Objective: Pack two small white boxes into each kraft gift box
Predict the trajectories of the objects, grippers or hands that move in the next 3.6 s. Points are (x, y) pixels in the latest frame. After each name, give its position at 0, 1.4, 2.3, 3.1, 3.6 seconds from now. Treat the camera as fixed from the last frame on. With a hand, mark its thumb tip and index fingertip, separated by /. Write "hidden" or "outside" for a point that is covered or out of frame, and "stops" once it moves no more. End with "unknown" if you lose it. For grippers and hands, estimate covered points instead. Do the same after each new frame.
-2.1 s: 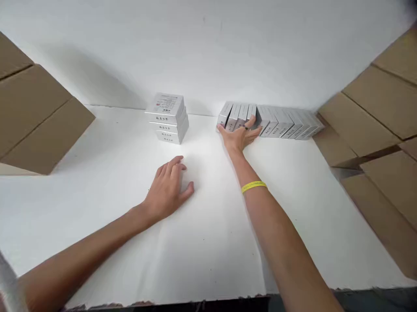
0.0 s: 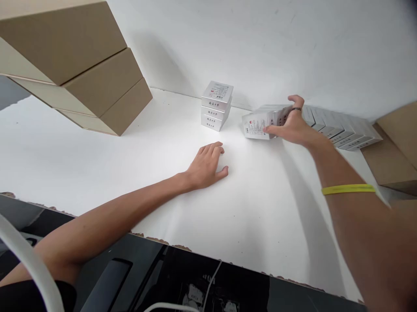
bunch of small white boxes: hidden (247, 118) (252, 109) (251, 116) hidden

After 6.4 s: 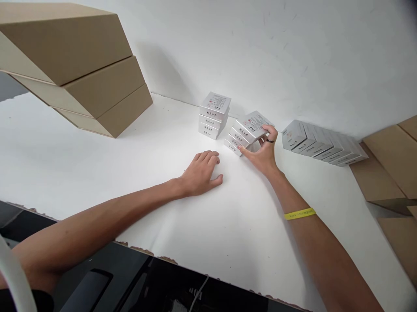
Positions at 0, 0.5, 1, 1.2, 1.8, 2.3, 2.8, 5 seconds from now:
bunch of small white boxes: (250, 130) (265, 126) (280, 135) (276, 137) (273, 137) (281, 135) (272, 131) hidden
small white box: (234, 145) (234, 145) (234, 145) (241, 137) (243, 143) (240, 142) stops
left hand: (219, 176)/(218, 168) (219, 174)/(218, 165) (235, 161)/(231, 141) (239, 151)/(233, 136) (240, 153)/(235, 144) (230, 132)/(228, 137) (245, 181)/(235, 181) (241, 179)/(234, 182)
right hand: (240, 148)/(261, 128) (250, 144)/(278, 129) (266, 147)/(295, 137) (262, 150)/(289, 138) (260, 152)/(287, 140) (266, 149)/(295, 139) (259, 147)/(286, 130) unknown

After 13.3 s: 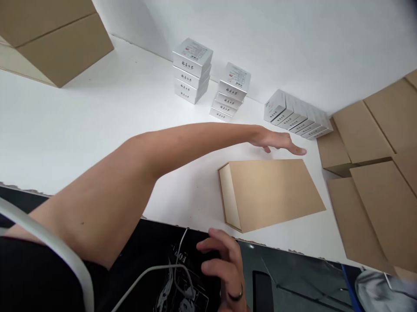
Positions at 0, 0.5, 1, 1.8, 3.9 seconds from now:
small white box: (192, 55) (192, 55) (192, 55) (192, 55) (207, 34)
kraft gift box: (270, 192) (267, 190) (285, 193) (283, 201) (280, 168)
left hand: (300, 159)/(293, 152) (302, 155)/(286, 163) (242, 167)/(235, 160) (232, 194)/(228, 192) (227, 6)/outside
right hand: outside/(198, 276) (212, 306)/(214, 261) (311, 237)/(317, 235) (279, 227)/(318, 234) (266, 207)/(297, 199)

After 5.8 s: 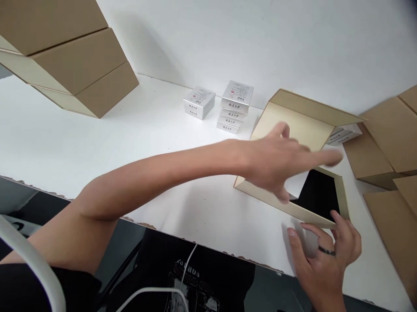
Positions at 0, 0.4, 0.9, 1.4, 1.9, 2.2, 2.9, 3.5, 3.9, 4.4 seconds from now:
small white box: (295, 180) (280, 187) (267, 177) stops
small white box: (199, 99) (199, 99) (199, 99) (193, 87) (297, 181) (281, 171) (316, 200) (307, 199) stops
small white box: (197, 112) (197, 112) (197, 112) (197, 112) (197, 112) (197, 112) (197, 112) (197, 112) (202, 105) (192, 105)
left hand: (289, 196)/(320, 163) (275, 211)/(290, 183) (265, 126)/(264, 114) (202, 91)/(180, 79) (290, 193)/(339, 169) (256, 183)/(274, 153) (312, 203)/(322, 187) (230, 115)/(216, 104) (209, 118)/(193, 102) (197, 121)/(181, 103)
right hand: (287, 227)/(300, 227) (288, 227)/(300, 227) (287, 227)/(299, 226) (288, 227)/(298, 226) (290, 228)/(298, 225) (289, 227)/(299, 226) (292, 230)/(346, 234) (289, 229)/(347, 234) (288, 231)/(344, 232) (292, 229)/(335, 220)

